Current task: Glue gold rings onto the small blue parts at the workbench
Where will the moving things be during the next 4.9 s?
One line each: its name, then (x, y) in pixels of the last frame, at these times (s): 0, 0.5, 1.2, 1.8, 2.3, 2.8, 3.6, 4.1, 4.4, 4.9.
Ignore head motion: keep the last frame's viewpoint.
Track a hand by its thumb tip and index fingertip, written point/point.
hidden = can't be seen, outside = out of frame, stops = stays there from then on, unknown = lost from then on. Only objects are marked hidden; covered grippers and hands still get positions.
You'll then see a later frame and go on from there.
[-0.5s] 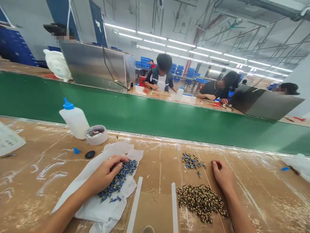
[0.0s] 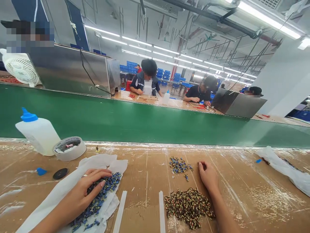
left hand: (105, 180)/(111, 177) (111, 186)/(112, 178) (107, 183)/(102, 186) (104, 182)/(101, 185) (104, 181)/(103, 181) unknown

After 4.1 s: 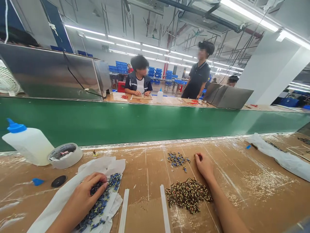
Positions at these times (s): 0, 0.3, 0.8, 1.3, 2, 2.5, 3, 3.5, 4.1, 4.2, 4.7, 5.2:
small blue part: hidden hidden hidden hidden hidden hidden hidden hidden hidden hidden (112, 188) (128, 200)
left hand: (108, 183)/(106, 184) (107, 185)/(105, 187) (105, 186)/(103, 190) (104, 188)/(102, 192) (104, 187)/(102, 191) (101, 187)/(99, 191) (97, 186)/(95, 191) (94, 189)/(94, 191) (98, 190)/(103, 190) (99, 189)/(102, 189) (110, 187)/(112, 185) (127, 202)/(130, 200)

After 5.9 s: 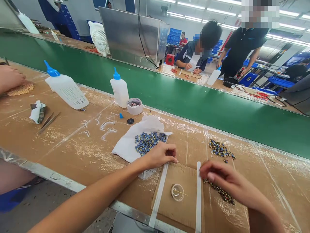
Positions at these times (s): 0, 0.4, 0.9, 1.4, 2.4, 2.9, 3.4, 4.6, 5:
thin wooden glue stick: (180, 192) (179, 192) (176, 192) (181, 189) (190, 182) (189, 167) (188, 167) (181, 195) (179, 193)
small blue part: (177, 162) (177, 162) (176, 161) (178, 162) (182, 171) (184, 172) (183, 172) (183, 171) (184, 169)
left hand: (178, 163)/(174, 160) (179, 165)/(174, 161) (177, 161)/(175, 161) (179, 163)/(180, 163) (183, 173)/(183, 170) (184, 174)/(183, 173) (184, 175)/(182, 173) (181, 172)/(183, 172) (184, 169)/(182, 169)
right hand: (211, 177)/(205, 175) (188, 206)/(188, 200) (181, 199)/(181, 198) (176, 196)/(173, 198) (194, 177)/(191, 179) (195, 166)/(194, 164) (193, 168)/(191, 166) (187, 192)/(185, 195) (202, 169)/(198, 166)

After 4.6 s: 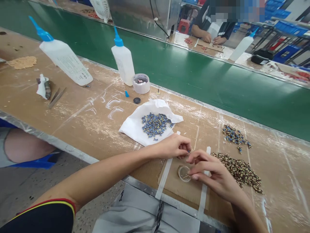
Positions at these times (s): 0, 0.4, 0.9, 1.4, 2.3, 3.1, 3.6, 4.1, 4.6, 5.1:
small blue part: (189, 154) (191, 152) (189, 147) (187, 142) (193, 144) (190, 146) (188, 148) (189, 149) (190, 144) (189, 145)
small gold ring: hidden hidden hidden (222, 145) (198, 142) (193, 146) (190, 147) (191, 148) (192, 144) (191, 145)
left hand: (187, 155)/(189, 155) (191, 152)/(189, 152) (192, 148)/(188, 147) (190, 142)/(187, 139) (192, 146)/(193, 147) (187, 145)/(187, 148) (183, 148)/(184, 150) (185, 148)/(185, 151) (188, 145)/(189, 146) (185, 145)/(185, 149)
right hand: (193, 175)/(191, 177) (212, 154)/(208, 151) (230, 151)/(229, 153) (225, 145)/(226, 149) (199, 143)/(198, 144) (194, 148)/(194, 151) (191, 149)/(192, 153) (192, 149)/(193, 154) (194, 146)/(193, 147) (193, 146)/(191, 150)

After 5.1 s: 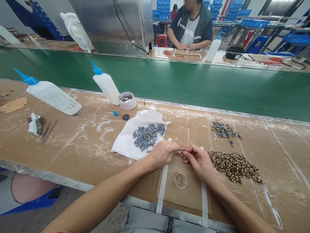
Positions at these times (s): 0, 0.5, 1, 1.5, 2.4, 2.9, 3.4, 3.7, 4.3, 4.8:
small blue part: (181, 151) (181, 153) (181, 154) (181, 155) (181, 153) (182, 157) (181, 156) (183, 149) (216, 134) hidden
small gold ring: (183, 150) (183, 152) (183, 154) (182, 155) (183, 152) (183, 155) (182, 155) (186, 148) (217, 133) hidden
left hand: (178, 152)/(179, 155) (176, 154)/(178, 158) (178, 154)/(174, 162) (180, 156)/(175, 164) (179, 154)/(175, 158) (176, 157)/(176, 162) (176, 157)/(175, 161) (176, 149)/(173, 154) (162, 135)/(161, 136) (160, 138)/(162, 138)
right hand: (184, 152)/(184, 156) (183, 155)/(184, 160) (183, 160)/(179, 149) (182, 157)/(180, 155) (184, 153)/(184, 156) (184, 157)/(188, 162) (182, 156)/(185, 161) (189, 148)/(190, 152) (219, 132)/(218, 132) (206, 146)/(203, 145)

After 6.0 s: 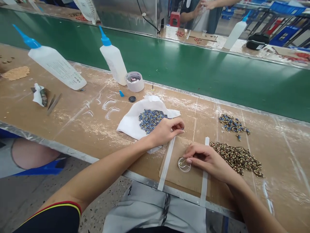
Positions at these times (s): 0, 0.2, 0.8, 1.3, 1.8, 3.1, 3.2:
thin wooden glue stick: (185, 166) (184, 165) (183, 166) (200, 145) (195, 141) (184, 166) (184, 165)
small blue part: (184, 131) (184, 131) (188, 136) (190, 144) stops
left hand: (183, 132)/(184, 130) (183, 132)/(185, 132) (185, 137)/(189, 138) (189, 146)/(190, 144) stops
right hand: (187, 160)/(185, 161) (187, 162)/(184, 165) (185, 162)/(182, 168) (207, 143)/(206, 143) (202, 142)/(201, 141) (189, 161)/(184, 157) (202, 149)/(197, 146)

